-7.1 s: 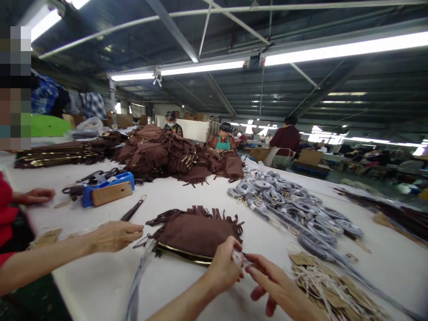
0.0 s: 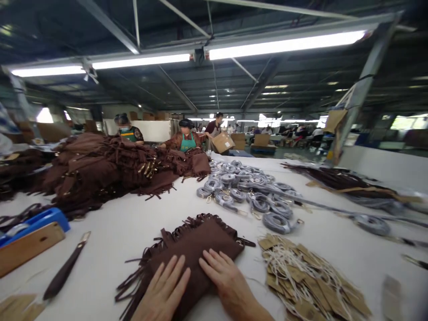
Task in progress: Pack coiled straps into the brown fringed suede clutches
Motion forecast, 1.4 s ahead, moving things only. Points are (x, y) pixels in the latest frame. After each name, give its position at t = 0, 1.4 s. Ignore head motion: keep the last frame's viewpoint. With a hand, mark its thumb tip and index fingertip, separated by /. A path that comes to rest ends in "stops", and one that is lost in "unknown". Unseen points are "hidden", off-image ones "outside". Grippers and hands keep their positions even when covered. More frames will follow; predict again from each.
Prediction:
brown fringed suede clutch: (191, 259) (263, 266)
left hand: outside/(186, 278) (168, 262)/(168, 236)
right hand: (215, 276)/(196, 263) (342, 234)/(309, 217)

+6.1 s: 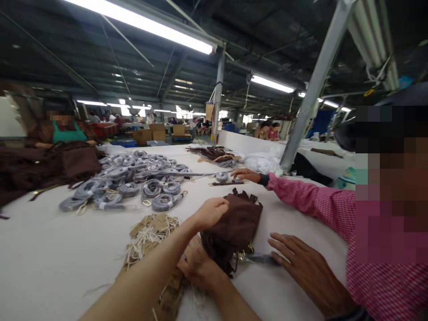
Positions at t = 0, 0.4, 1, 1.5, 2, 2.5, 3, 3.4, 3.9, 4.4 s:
brown fringed suede clutch: (235, 225) (248, 226) stops
kraft hang tag with white string: hidden hidden hidden (159, 230) (152, 214) (162, 209) (146, 220) (136, 211) hidden hidden
left hand: (225, 208)/(231, 212) (150, 244)/(162, 239) (165, 250)/(173, 255) (166, 216)/(164, 217) (152, 204)/(151, 206) (164, 197)/(157, 204) (149, 211)/(140, 217) (138, 206)/(133, 209) (147, 245)/(173, 232) (157, 247)/(157, 251)
right hand: (294, 245)/(275, 238) (191, 234)/(188, 229) (193, 233)/(188, 234) (188, 240)/(183, 240) (191, 229)/(186, 225) (194, 239)/(191, 249) (189, 228)/(189, 237) (209, 268)/(208, 266) (175, 242)/(177, 249) (174, 249)/(171, 256)

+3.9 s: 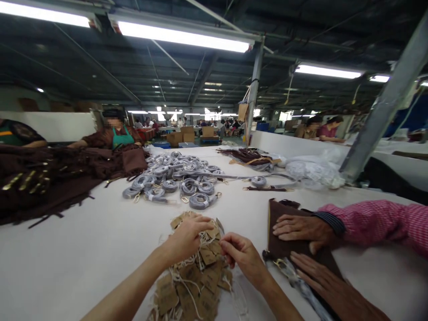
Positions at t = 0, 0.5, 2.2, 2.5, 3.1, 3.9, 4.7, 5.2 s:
kraft hang tag with white string: hidden hidden hidden hidden (313, 291) outside outside outside
left hand: (193, 238)/(216, 230) (201, 242)/(201, 246) (301, 284)/(306, 279) (293, 258)/(294, 265) (289, 260)/(289, 262) (276, 264)/(290, 262) (276, 261)/(289, 271) (290, 288)/(315, 300)

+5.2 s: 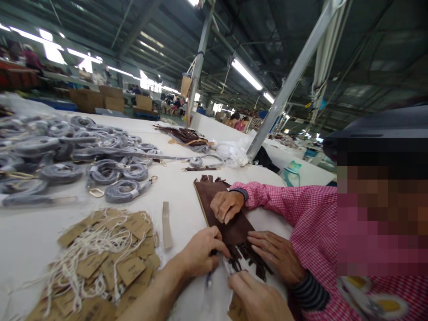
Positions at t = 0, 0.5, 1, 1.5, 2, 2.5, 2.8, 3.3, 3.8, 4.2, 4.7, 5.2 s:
kraft hang tag with white string: (237, 308) (256, 308) (253, 318) (254, 314) (255, 314) (256, 308) (256, 305) (257, 298) hidden hidden hidden (233, 222)
left hand: (216, 260)/(232, 262) (215, 254)/(221, 262) (210, 252)/(219, 256) (214, 252)/(219, 257) (211, 252)/(220, 256) (220, 239)/(225, 249) (221, 243)/(227, 252) (215, 223)/(219, 232) (218, 219)/(219, 226) (221, 234)/(221, 239) (223, 246)/(222, 244) (217, 227)/(214, 226)
right hand: (243, 294)/(231, 292) (236, 256)/(235, 268) (233, 261)/(231, 274) (230, 257)/(229, 270) (228, 251)/(231, 268) (227, 251)/(228, 266) (226, 251)/(227, 266) (236, 260)/(232, 252) (224, 234)/(223, 245) (225, 233)/(228, 248) (225, 231)/(229, 243) (237, 244)/(233, 232)

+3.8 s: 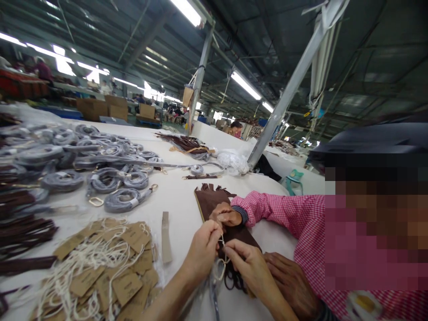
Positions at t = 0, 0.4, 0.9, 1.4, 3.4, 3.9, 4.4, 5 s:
brown fringed suede clutch: (21, 236) (21, 236) (21, 236) (21, 236) (21, 236) (33, 233) (38, 226) hidden
left hand: (219, 231)/(220, 238) (222, 247)/(222, 252) (224, 260)/(223, 258) (217, 240)/(214, 238) unknown
right hand: (225, 247)/(225, 259) (226, 246)/(229, 263) (226, 244)/(231, 257) (239, 259)/(234, 244) unknown

